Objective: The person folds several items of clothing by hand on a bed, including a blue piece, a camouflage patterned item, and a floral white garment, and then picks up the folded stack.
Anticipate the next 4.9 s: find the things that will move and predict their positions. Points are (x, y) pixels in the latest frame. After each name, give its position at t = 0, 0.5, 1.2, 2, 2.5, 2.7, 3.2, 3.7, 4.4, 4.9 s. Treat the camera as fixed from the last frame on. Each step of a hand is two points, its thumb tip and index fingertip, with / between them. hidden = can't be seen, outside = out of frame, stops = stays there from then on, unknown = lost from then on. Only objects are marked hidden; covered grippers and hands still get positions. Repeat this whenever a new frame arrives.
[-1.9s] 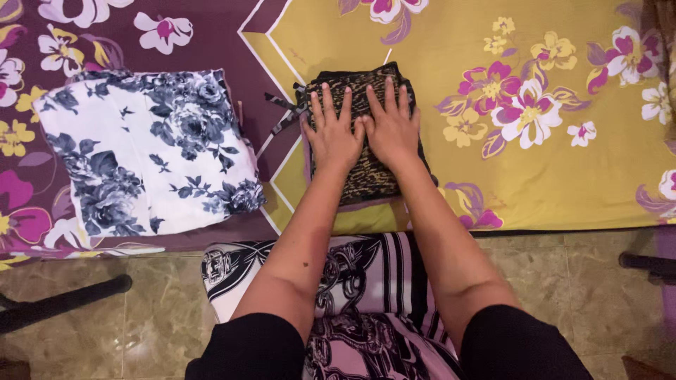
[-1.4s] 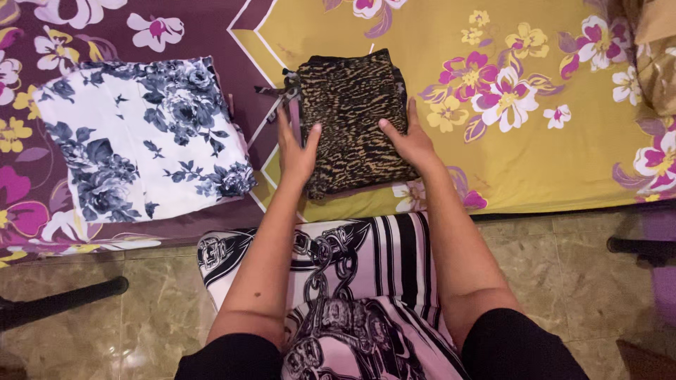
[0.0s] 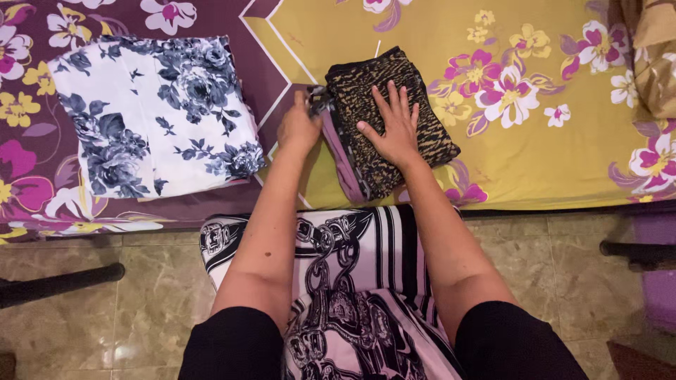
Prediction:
folded clothes stack with black-and-gold patterned top: (387, 125) (387, 123) (382, 123) (413, 119) (519, 103) (531, 117) (541, 124) stops
folded white floral garment: (157, 116) (157, 116) (157, 116) (157, 116) (157, 116) (157, 116) (157, 116) (157, 116) (175, 117) (167, 113)
left hand: (319, 118)/(306, 100) (336, 160)/(334, 135) (347, 157)/(342, 163) (386, 134)/(351, 110) (487, 116)/(451, 89) (502, 132)/(466, 103) (493, 162)/(474, 124) (276, 114)/(244, 79) (112, 158)/(115, 176) (51, 153)/(104, 135)
right hand: (358, 126)/(374, 88) (357, 127)/(374, 89) (419, 114)/(441, 90) (455, 129)/(453, 119) (568, 118)/(569, 103) (577, 135)/(582, 121) (528, 130)/(562, 102) (386, 133)/(395, 103) (234, 139)/(248, 117) (228, 123)/(235, 96)

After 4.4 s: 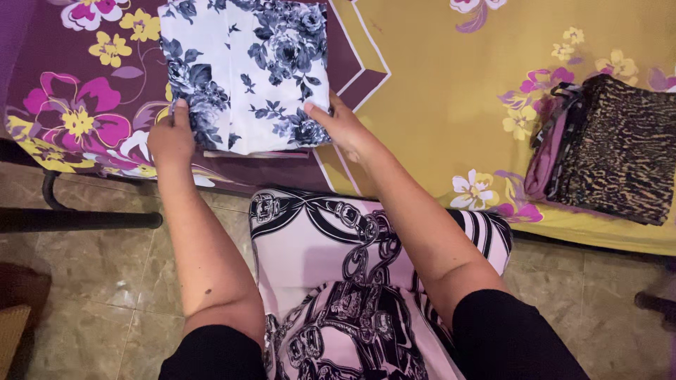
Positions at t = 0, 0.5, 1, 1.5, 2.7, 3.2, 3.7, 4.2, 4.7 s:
folded white floral garment: (248, 74) (247, 68) (297, 55) (439, 118) (438, 139) (439, 141) (427, 139) stops
left hand: (182, 102)/(178, 121) (139, 84)/(185, 77) (235, 76)/(241, 68) (379, 133)/(376, 111) (407, 115)/(413, 102) (411, 81)/(407, 64) (432, 111)/(436, 82) (427, 114)/(428, 84) (412, 127)/(414, 94)
right hand: (305, 106)/(317, 87) (303, 89)/(312, 64) (365, 75)/(364, 57) (482, 144)/(494, 133) (476, 146)/(480, 134) (502, 105)/(513, 95) (439, 115)/(457, 87) (444, 114)/(472, 94) (416, 151)/(438, 119)

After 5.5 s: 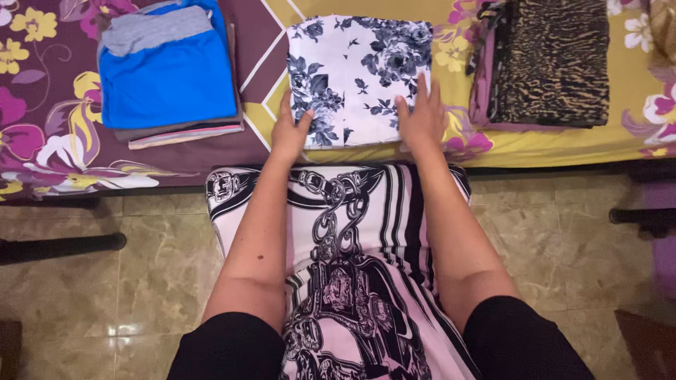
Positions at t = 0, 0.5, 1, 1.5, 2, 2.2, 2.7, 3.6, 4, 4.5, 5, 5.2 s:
folded white floral garment: (359, 81) (360, 83) (374, 91) (382, 89) (370, 71) (362, 79) (359, 78) (361, 74) (361, 74) (361, 74) (367, 82) (365, 82)
left hand: (312, 112)/(286, 89) (316, 121)/(289, 98) (355, 149)/(343, 152) (339, 67)/(318, 63) (328, 94)/(319, 93) (323, 97)/(290, 84) (327, 105)/(308, 94) (322, 116)/(330, 80) (346, 83)/(339, 49) (364, 82)/(343, 43) (365, 86)/(344, 50) (364, 86)/(342, 52)
right hand: (392, 102)/(418, 73) (407, 103)/(418, 98) (443, 72)/(472, 72) (408, 116)/(444, 92) (413, 77)/(442, 25) (403, 80)/(433, 39) (368, 101)/(382, 68) (368, 101)/(381, 69) (368, 101)/(382, 68) (379, 93)/(390, 65) (403, 4)/outside (397, 10)/(406, 4)

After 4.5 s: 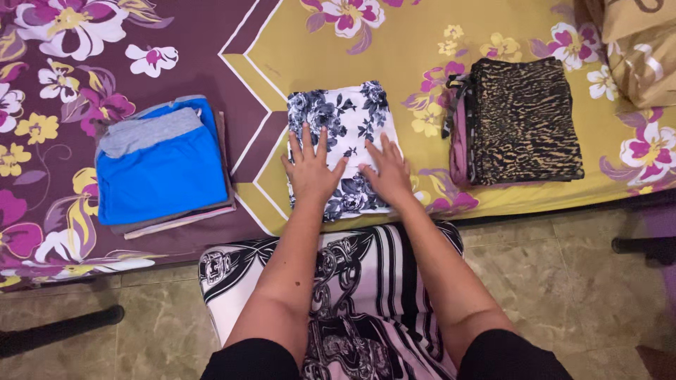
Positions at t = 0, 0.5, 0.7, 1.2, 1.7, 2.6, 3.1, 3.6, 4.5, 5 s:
left hand: (345, 160)/(322, 127) (346, 162)/(324, 132) (346, 162)/(323, 133) (347, 163)/(324, 133) (347, 163)/(325, 133) (349, 162)/(326, 131) (324, 126)/(293, 107) (301, 109)/(293, 98) (339, 144)/(321, 116) (313, 148)/(289, 124)
right hand: (360, 167)/(369, 140) (375, 87)/(382, 81) (370, 92)/(378, 85) (372, 92)/(382, 83) (374, 88)/(383, 74) (346, 134)/(365, 104) (351, 140)/(365, 113) (348, 141)/(359, 114) (347, 137)/(361, 107) (383, 171)/(403, 141)

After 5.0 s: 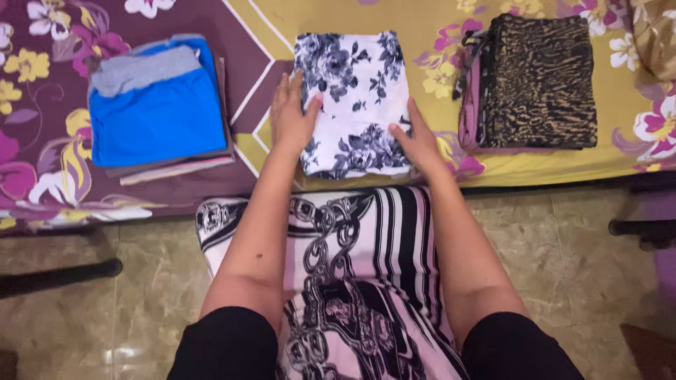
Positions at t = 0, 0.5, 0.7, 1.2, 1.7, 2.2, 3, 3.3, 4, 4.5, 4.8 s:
left hand: (322, 96)/(298, 69) (311, 147)/(286, 130) (315, 141)/(290, 116) (301, 141)/(284, 138) (303, 148)/(292, 137) (304, 151)/(292, 132) (298, 135)/(293, 134) (303, 147)/(293, 140) (357, 118)/(326, 89) (357, 126)/(324, 93) (358, 132)/(329, 93)
right hand: (391, 127)/(414, 97) (370, 139)/(394, 103) (331, 178)/(343, 121) (349, 130)/(345, 117) (324, 172)/(315, 128) (339, 150)/(323, 128) (305, 175)/(305, 132) (351, 141)/(355, 114) (413, 117)/(419, 101) (369, 112)/(374, 84) (366, 115)/(377, 85)

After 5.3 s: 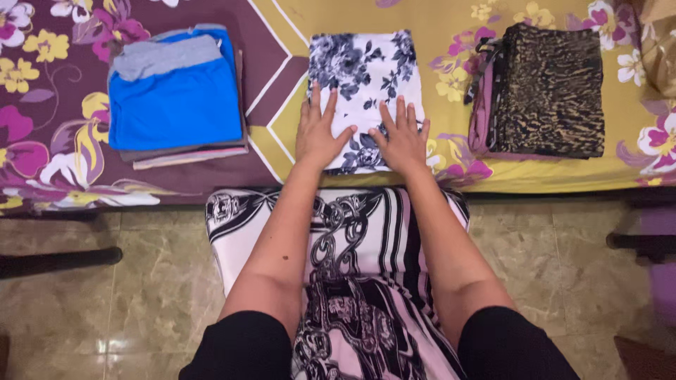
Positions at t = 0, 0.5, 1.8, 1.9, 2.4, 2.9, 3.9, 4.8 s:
left hand: (355, 128)/(331, 88) (315, 131)/(295, 119) (317, 143)/(313, 131) (317, 143)/(314, 133) (315, 148)/(312, 138) (321, 122)/(306, 128) (348, 115)/(327, 88) (349, 117)/(329, 87)
right hand: (369, 131)/(381, 101) (353, 143)/(368, 108) (330, 161)/(338, 115) (341, 144)/(350, 111) (344, 132)/(354, 113) (344, 149)/(346, 119) (389, 138)/(398, 126) (401, 134)/(414, 120)

